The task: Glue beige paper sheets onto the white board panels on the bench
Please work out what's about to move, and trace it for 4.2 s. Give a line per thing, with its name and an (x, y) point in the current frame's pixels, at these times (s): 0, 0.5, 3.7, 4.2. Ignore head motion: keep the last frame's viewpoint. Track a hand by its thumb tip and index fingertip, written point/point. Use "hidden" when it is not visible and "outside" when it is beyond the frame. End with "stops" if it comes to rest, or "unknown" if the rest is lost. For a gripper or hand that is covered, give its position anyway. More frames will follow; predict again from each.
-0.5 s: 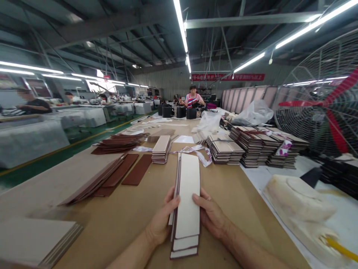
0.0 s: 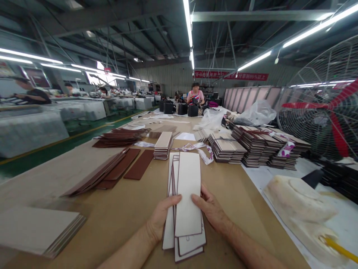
stack of white board panels: (185, 205) hidden (176, 206) (150, 187)
white board panel: hidden (201, 180) (225, 183) (225, 183)
white board panel: hidden hidden (186, 200) (241, 256)
right hand: (194, 196)/(191, 183) (209, 181)/(204, 180) (195, 201)/(203, 205) (253, 243)/(244, 233)

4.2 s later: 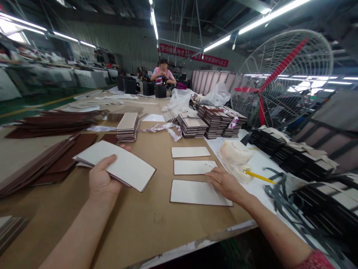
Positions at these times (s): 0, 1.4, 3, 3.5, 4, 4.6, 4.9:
stack of white board panels: (116, 164) (152, 200) hidden (130, 199) (84, 232) (98, 227) (99, 222)
white board panel: (200, 193) (199, 181) stops
white board panel: hidden (173, 207) (224, 213) (211, 218) (156, 227) stops
white board panel: hidden hidden hidden (137, 202) (142, 151) (133, 152) (126, 154)
white board panel: hidden hidden hidden hidden hidden (97, 228) (100, 221)
left hand: (120, 156)/(120, 148) (156, 192)/(150, 180) unknown
right hand: (208, 183)/(203, 180) (196, 201)/(189, 190) (217, 197)/(208, 191) (192, 214)/(183, 192) (155, 145)/(155, 148) (132, 165)/(130, 162) (114, 184)/(120, 187)

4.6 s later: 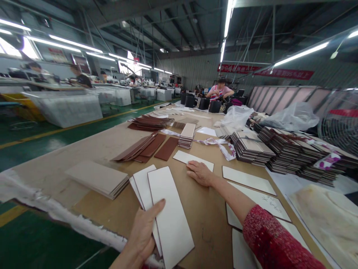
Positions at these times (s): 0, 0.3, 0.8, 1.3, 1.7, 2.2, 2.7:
stack of white board panels: (163, 213) (166, 210) (154, 220) (161, 216) (148, 208) (133, 210) (160, 200)
white board panel: (171, 215) (175, 210) (189, 179) (191, 175) stops
white board panel: hidden hidden (156, 221) (169, 219) (185, 181) (181, 208) (201, 199)
left hand: (167, 201)/(164, 195) (172, 196)/(168, 190) (155, 204)/(162, 200) (167, 206)/(161, 199) (159, 204)/(159, 197) (148, 210)/(147, 201) (170, 206)/(165, 199)
right hand: (188, 172)/(186, 168) (179, 184)/(180, 187) (190, 164)/(187, 163) (179, 181)/(178, 174) (190, 165)/(188, 170) (173, 202)/(170, 190) (169, 188)/(175, 193)

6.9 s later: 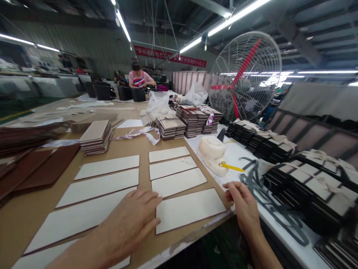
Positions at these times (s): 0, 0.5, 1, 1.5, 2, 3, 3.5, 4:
brush with yellow handle: (232, 167) (231, 165) (231, 161) (230, 160) (230, 160) (232, 157) (243, 156) (255, 155)
left hand: (158, 218)/(164, 202) (175, 227)/(180, 208) (175, 227)/(180, 209) (173, 228)/(179, 209) (173, 228)/(180, 209) (173, 229)/(180, 208) (176, 227)/(181, 206) (152, 170)/(158, 165)
right hand: (229, 184)/(227, 186) (235, 164)/(233, 163) (229, 157)/(229, 162) (229, 157)/(228, 161) (229, 156)/(227, 160) (226, 157)/(231, 167) (236, 153)/(237, 163) (252, 149)/(250, 154)

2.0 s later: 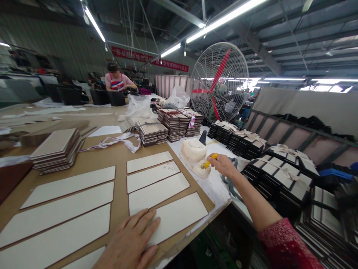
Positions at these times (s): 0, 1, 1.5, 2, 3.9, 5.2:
brush with yellow handle: (210, 161) (212, 158) (222, 156) (232, 154) (164, 146) (141, 152)
left hand: (153, 244)/(161, 220) (152, 245)/(161, 220) (154, 244)/(161, 218) (128, 181)/(135, 175) (121, 180)/(129, 175) (121, 180)/(128, 178)
right hand: (209, 157)/(208, 161) (207, 158)/(212, 167) (216, 154)/(217, 163) (229, 148)/(227, 154) (164, 141)/(164, 147) (140, 148)/(140, 154)

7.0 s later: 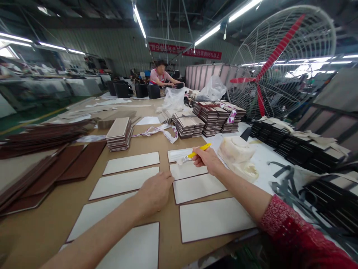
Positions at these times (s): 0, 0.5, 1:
left hand: (165, 185)/(173, 183) (164, 196)/(174, 183) (164, 195)/(174, 183)

